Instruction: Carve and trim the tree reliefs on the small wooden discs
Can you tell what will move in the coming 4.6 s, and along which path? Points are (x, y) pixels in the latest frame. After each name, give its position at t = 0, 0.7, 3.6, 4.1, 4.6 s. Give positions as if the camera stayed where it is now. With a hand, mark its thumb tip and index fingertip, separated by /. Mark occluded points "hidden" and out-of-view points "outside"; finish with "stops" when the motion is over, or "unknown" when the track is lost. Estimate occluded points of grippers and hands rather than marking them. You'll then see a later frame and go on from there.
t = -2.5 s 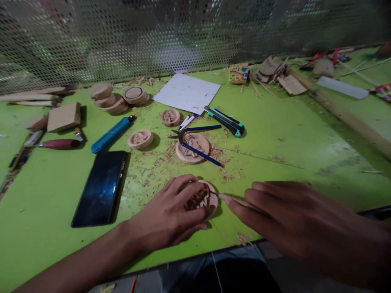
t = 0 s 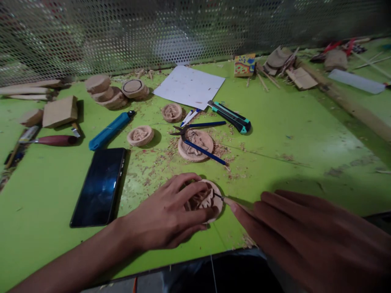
left hand: (201, 223)/(215, 212) (200, 223)/(215, 213) (195, 217)/(219, 213) stops
right hand: (268, 230)/(239, 215) (270, 220)/(241, 210) (250, 204)/(236, 205) unknown

